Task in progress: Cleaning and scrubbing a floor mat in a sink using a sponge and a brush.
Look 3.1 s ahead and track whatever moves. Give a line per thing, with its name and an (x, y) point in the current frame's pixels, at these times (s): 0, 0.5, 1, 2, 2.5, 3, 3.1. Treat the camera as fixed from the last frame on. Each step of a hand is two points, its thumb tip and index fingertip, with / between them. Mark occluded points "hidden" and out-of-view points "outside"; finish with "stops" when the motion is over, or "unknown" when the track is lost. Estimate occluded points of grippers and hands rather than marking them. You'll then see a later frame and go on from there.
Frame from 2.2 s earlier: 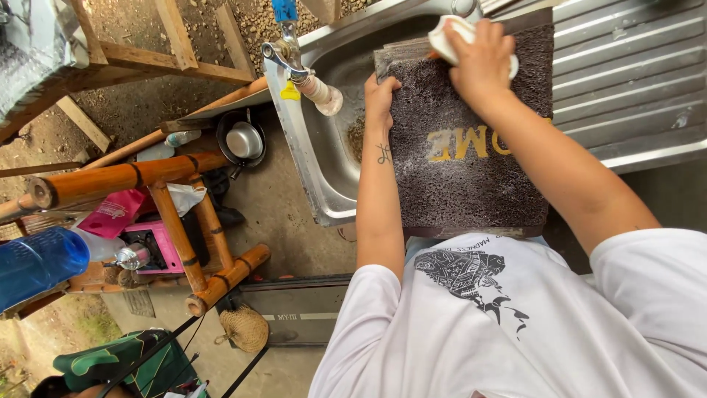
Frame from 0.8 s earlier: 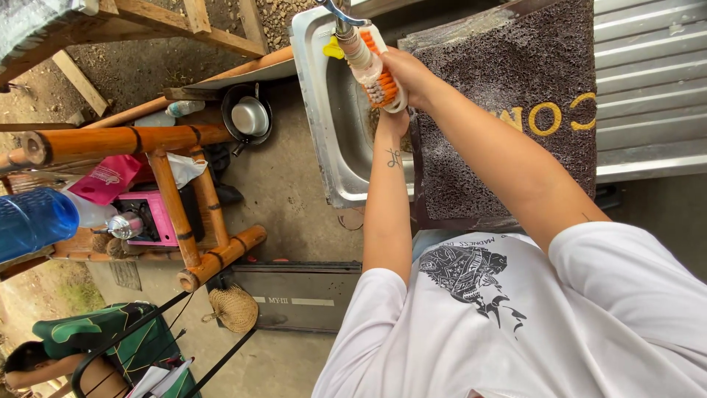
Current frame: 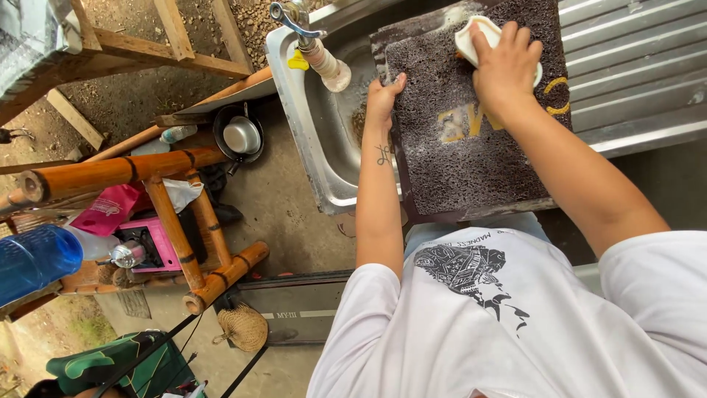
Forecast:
white scrub brush with orange bristles: (495, 51) (441, 65) (452, 73) (420, 46) (483, 30) (407, 37) (413, 35)
left hand: (404, 78)/(403, 72) (400, 76)/(401, 73) (397, 78)/(396, 75) (401, 69)/(403, 65) (403, 68)/(404, 64) (404, 65)/(407, 58) (406, 68)/(409, 64)
right hand: (482, 73)/(479, 34) (438, 89)/(432, 48) (445, 93)/(448, 49) (420, 67)/(422, 24) (475, 37)/(466, 8) (409, 58)/(399, 17) (420, 54)/(409, 14)

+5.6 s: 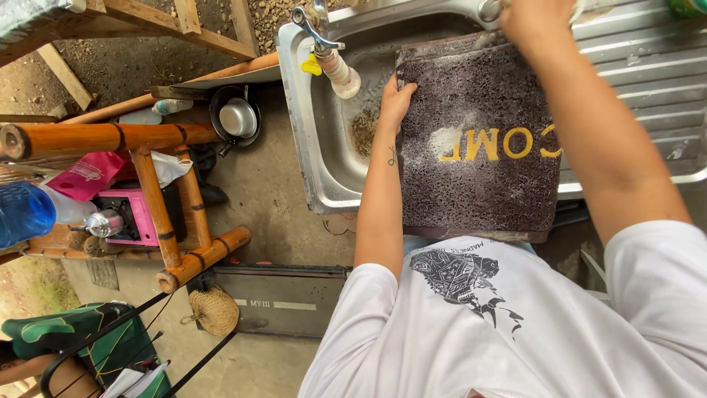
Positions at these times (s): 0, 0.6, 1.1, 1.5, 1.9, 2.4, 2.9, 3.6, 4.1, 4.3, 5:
brown welcome mat: (478, 138) (485, 126) (485, 126) (490, 128) (486, 131) (486, 132) (470, 128) (468, 116) (445, 122) (443, 126) (388, 133)
white scrub brush with orange bristles: (547, 9) (373, 73) (387, 57) (458, 36) (554, 40) (475, 41) (498, 59) (532, 85) (503, 84) (503, 87) (485, 150)
left hand: (414, 85)/(412, 73) (378, 87)/(391, 80) (370, 78)/(389, 69) (420, 75)/(426, 57) (426, 66)/(425, 59) (421, 58)/(421, 56) (423, 29)/(418, 23) (395, 58)/(390, 44) (366, 141)/(350, 149) (366, 133)/(364, 132) (309, 102)/(303, 95)
right hand: (492, 19)/outside (378, 86)/(366, 67) (401, 71)/(380, 66) (437, 80)/(432, 36) (514, 68)/(513, 29) (451, 71)/(459, 29) unknown

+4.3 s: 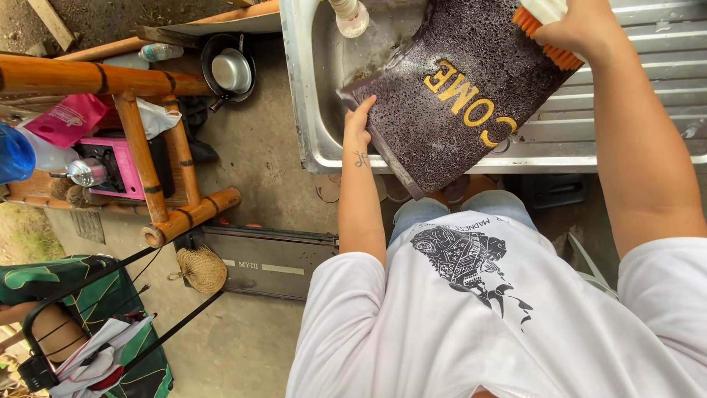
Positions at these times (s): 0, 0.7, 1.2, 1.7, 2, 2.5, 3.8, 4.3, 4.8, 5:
brown welcome mat: (462, 86) (410, 80) (396, 62) (364, 71) (346, 53) (346, 53) (346, 53) (346, 53) (382, 88) (396, 90)
white scrub brush with orange bristles: (549, 29) (527, 83) (484, 79) (381, 32) (352, 37) (493, 5) (575, 52) stops
left hand: (373, 95)/(371, 94) (316, 51)/(310, 42) (322, 23)/(314, 15) (308, 47)/(291, 26) (347, 51)/(341, 33) outside (375, 78)/(374, 79) (359, 104)/(336, 90) (357, 113)/(348, 111) (359, 116)/(353, 113)
right hand: (541, 38)/(554, 9) (513, 92)/(540, 53) (479, 93)/(504, 60) (386, 27)/(393, 1) (376, 4)/(372, 5) (503, 19)/outside unknown

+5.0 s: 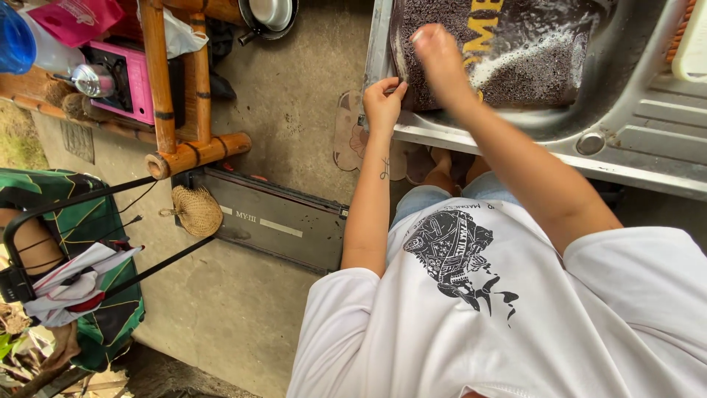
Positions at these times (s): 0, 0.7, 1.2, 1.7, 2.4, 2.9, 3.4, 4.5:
brown welcome mat: (492, 53) (493, 66) (490, 72) (479, 71) (470, 68) (465, 65) (456, 61) (460, 65)
white ridged soap bar: (423, 36) (398, 77) (411, 78) (412, 75) (405, 80) (466, 25) (435, 9) (404, 62)
left hand: (404, 84)/(397, 80) (392, 83)/(396, 79) (392, 81)/(397, 78) (396, 81)/(399, 79) (389, 78)/(374, 61) (403, 98)/(403, 77) (396, 90)/(404, 80) (382, 82)/(412, 64)
right hand: (419, 44)/(416, 39) (391, 81)/(403, 55) (399, 89)/(407, 60) (408, 79)/(418, 53) (403, 85)/(407, 64) (486, 1)/(471, 2) outside/(407, 2) (386, 92)/(377, 74)

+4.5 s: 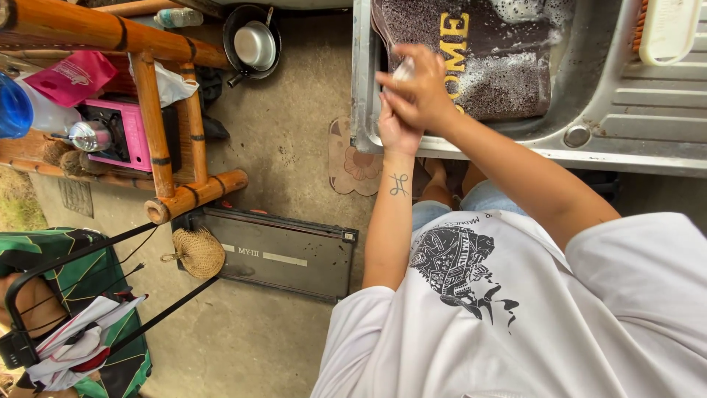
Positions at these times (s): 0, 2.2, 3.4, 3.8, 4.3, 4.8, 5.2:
white ridged soap bar: (403, 71) (454, 8) (456, 78) (446, 89) (465, 21) (474, 21) (437, 112)
left hand: (381, 93)/(407, 73) (410, 99)/(400, 76) (400, 93)/(417, 82) (395, 89)/(413, 78) (429, 118)/(422, 106) (438, 109)/(426, 106) (418, 105)/(434, 93)
right hand: (388, 101)/(378, 84) outside (452, 81)/(458, 62) (441, 93)/(445, 79) outside outside (430, 80)/(434, 105)

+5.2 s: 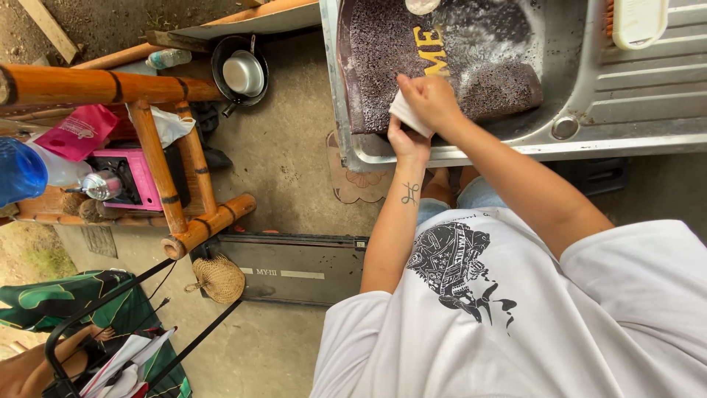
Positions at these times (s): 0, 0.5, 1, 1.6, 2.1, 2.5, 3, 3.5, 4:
white ridged soap bar: (410, 114) (412, 90) (415, 81) (418, 75) (449, 84) (377, 86) (431, 74) (429, 100) (446, 37)
left hand: (394, 109)/(408, 94) (383, 107)/(407, 89) (385, 102)/(408, 88) (382, 103)/(405, 85) (381, 105)/(402, 85) (375, 104)/(402, 83) (377, 107)/(402, 86) (376, 111)/(399, 91) (408, 119)/(414, 104)
right hand: (397, 85)/(407, 107) (405, 97)/(406, 79) (410, 80)/(417, 69) (419, 76)/(419, 65) (445, 89)/(441, 73) (382, 91)/(376, 78) (427, 74)/(427, 62) (429, 105)/(423, 87) (456, 16)/(445, 9)

